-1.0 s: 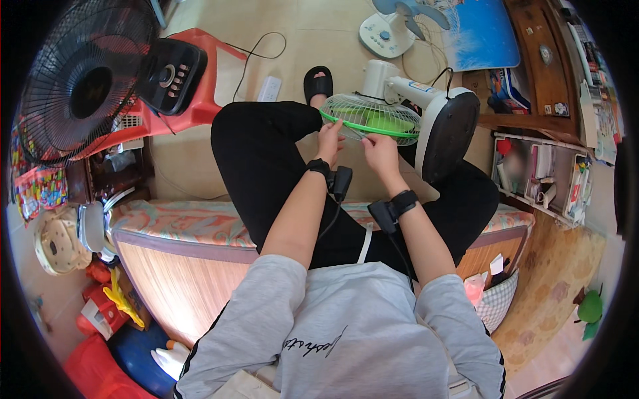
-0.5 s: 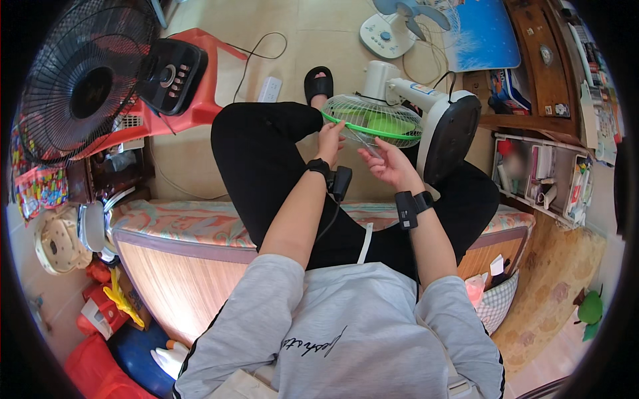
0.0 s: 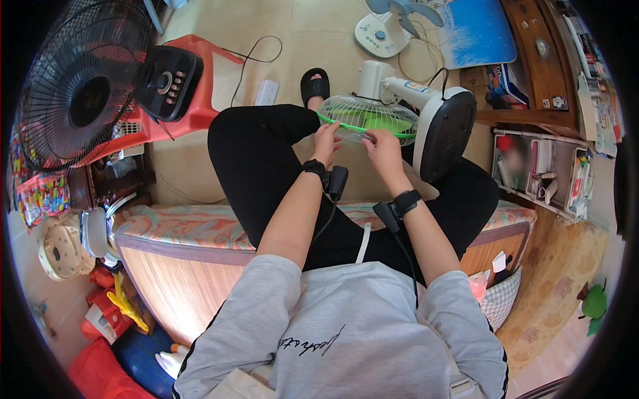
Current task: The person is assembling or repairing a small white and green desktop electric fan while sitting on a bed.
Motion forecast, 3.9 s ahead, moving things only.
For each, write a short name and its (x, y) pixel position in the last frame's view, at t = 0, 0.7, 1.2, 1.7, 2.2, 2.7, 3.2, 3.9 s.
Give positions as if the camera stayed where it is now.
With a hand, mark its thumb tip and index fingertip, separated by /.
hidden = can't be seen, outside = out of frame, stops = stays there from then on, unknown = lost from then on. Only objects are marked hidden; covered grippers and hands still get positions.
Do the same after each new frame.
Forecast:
clear-handled screwdriver: (357, 135) (349, 134) (363, 143) (357, 139) (352, 134) (362, 147) (353, 135) (447, 112)
right hand: (370, 133)/(373, 133) (361, 137)/(358, 136) (372, 139)/(364, 144) (364, 136)/(366, 133) (361, 140)/(363, 139) (372, 142)/(358, 150) (366, 142)/(361, 135) (428, 130)/(448, 137)

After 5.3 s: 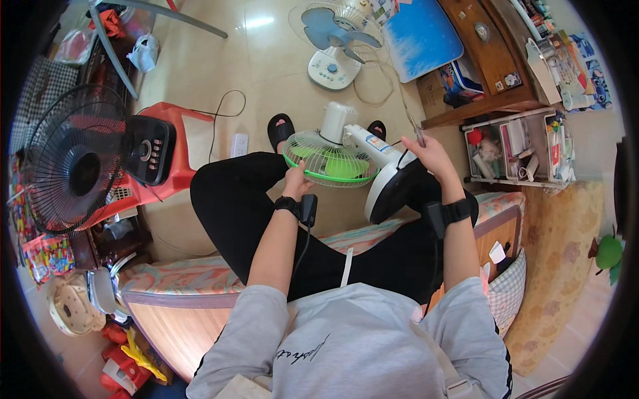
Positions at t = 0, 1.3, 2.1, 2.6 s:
clear-handled screwdriver: (416, 131) (406, 130) (411, 158) (396, 185)
left hand: (303, 160)/(305, 162) (298, 157)/(303, 160) (301, 148)/(301, 160) (316, 147)/(305, 152)
right hand: (404, 141)/(416, 153) (399, 149)/(406, 148) (400, 176)/(409, 176) (387, 197)/(393, 197)

